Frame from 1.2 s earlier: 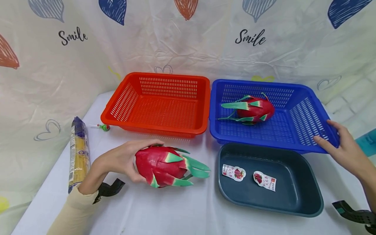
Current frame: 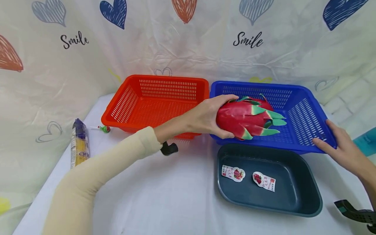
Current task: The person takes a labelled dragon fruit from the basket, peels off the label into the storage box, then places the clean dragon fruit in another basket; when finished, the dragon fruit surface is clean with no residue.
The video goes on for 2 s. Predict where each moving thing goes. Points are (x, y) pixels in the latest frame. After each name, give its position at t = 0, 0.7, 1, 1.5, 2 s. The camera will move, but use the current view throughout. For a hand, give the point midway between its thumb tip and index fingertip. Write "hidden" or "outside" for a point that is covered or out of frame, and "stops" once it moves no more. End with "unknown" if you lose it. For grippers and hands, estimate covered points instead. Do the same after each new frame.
large red dragon fruit: (246, 119) (255, 121) (252, 123) (253, 125) (251, 126)
left hand: (241, 117) (256, 117) (254, 119) (256, 121) (249, 124)

